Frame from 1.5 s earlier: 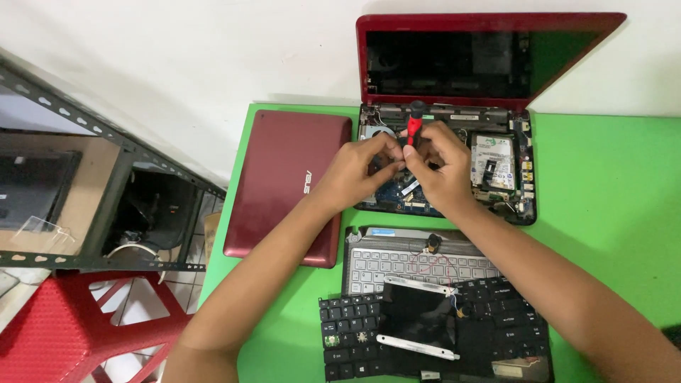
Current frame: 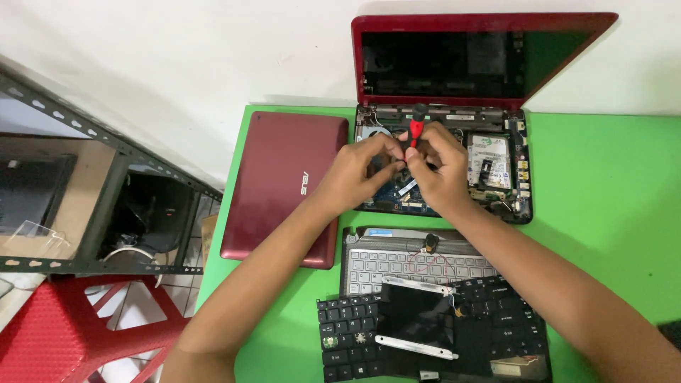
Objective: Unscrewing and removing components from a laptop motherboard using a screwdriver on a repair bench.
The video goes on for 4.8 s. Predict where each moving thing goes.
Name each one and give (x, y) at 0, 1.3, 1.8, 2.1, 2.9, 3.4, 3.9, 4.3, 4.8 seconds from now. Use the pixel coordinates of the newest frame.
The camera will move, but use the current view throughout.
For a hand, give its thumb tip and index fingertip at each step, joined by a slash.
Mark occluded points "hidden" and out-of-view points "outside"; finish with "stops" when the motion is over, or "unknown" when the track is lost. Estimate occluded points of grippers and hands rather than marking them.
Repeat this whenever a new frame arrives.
red and black screwdriver: (415, 132) (421, 136) (417, 131) (413, 130) (417, 131) (417, 132) (453, 117) (456, 115) (445, 115)
right hand: (408, 145)/(402, 138) (405, 142)/(418, 133) (406, 140)/(420, 127) (407, 139)/(416, 127) (408, 143)/(426, 135) (415, 142)/(413, 132) (444, 125)/(447, 116) (444, 123)/(448, 115) (437, 123)/(438, 113)

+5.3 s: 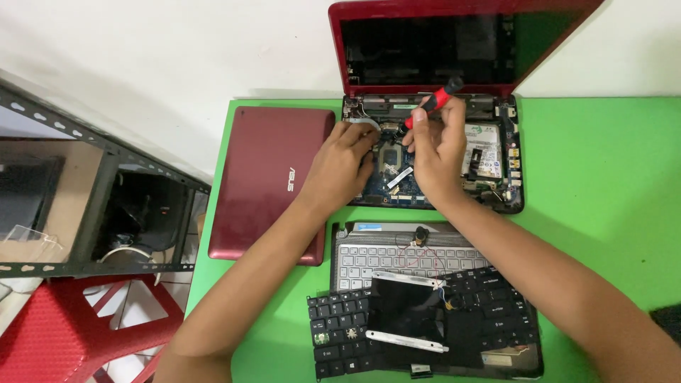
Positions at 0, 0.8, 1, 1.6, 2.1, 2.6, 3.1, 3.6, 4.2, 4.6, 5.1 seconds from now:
red and black screwdriver: (430, 105) (433, 104) (430, 99) (418, 102) (416, 103) (414, 101) (413, 102) (416, 100) (416, 98) (414, 97) (407, 95)
left hand: (369, 153)/(377, 138) (367, 157)/(376, 132) (374, 148)/(382, 126) (402, 132)/(404, 110) (404, 137)/(406, 115) (403, 138)/(405, 121) (399, 137)/(403, 125) (400, 136)/(407, 124) (400, 136)/(405, 123) (400, 135)/(404, 121) (400, 137)/(396, 121)
right hand: (423, 113)/(425, 103) (426, 111)/(427, 100) (424, 109)/(423, 98) (411, 111)/(413, 96) (412, 112)/(413, 97) (409, 112)/(410, 96) (408, 112)/(409, 98) (410, 111)/(410, 96) (411, 111)/(413, 95) (409, 111)/(409, 95) (403, 110)/(407, 100)

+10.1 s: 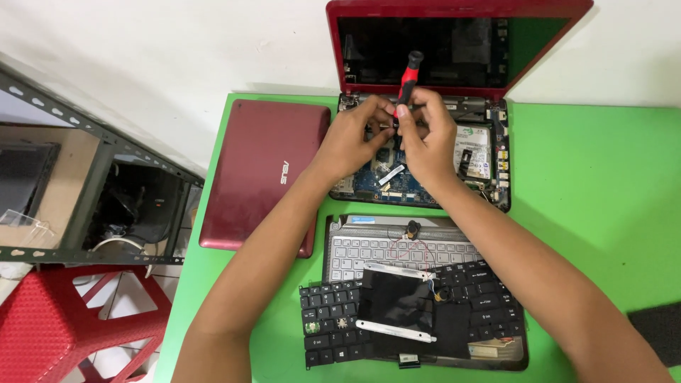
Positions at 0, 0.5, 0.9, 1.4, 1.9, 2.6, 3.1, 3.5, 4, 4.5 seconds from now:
red and black screwdriver: (405, 90) (408, 90) (415, 87) (425, 87) (408, 95) (409, 94) (397, 99) (386, 87) (388, 90) (384, 92)
left hand: (391, 134)/(393, 114) (390, 133)/(393, 115) (386, 132)/(388, 123) (382, 142)/(387, 144) (369, 120)/(377, 117) (375, 125)/(381, 120) (374, 125)/(384, 118) (377, 123)/(383, 103) (383, 125)/(382, 105) (385, 125)/(384, 100)
right hand: (404, 105)/(404, 96) (402, 106)/(399, 88) (407, 105)/(405, 89) (414, 104)/(415, 89) (398, 112)/(397, 97) (400, 110)/(398, 94) (389, 113)/(386, 97) (381, 106)/(379, 90) (386, 109)/(394, 88) (387, 111)/(388, 91)

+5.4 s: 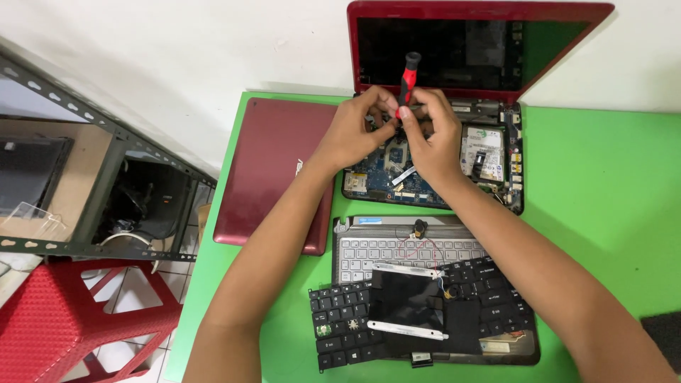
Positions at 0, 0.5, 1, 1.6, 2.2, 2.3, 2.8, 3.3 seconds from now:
red and black screwdriver: (406, 87) (405, 88) (405, 87) (408, 89) (408, 89) (408, 89) (409, 88) (388, 76)
right hand: (408, 105)/(405, 90) (405, 108)/(411, 92) (408, 107)/(407, 93) (407, 106)/(412, 94) (401, 107)/(413, 92) (403, 107)/(412, 92) (405, 107)/(411, 93) (438, 120)/(432, 104)

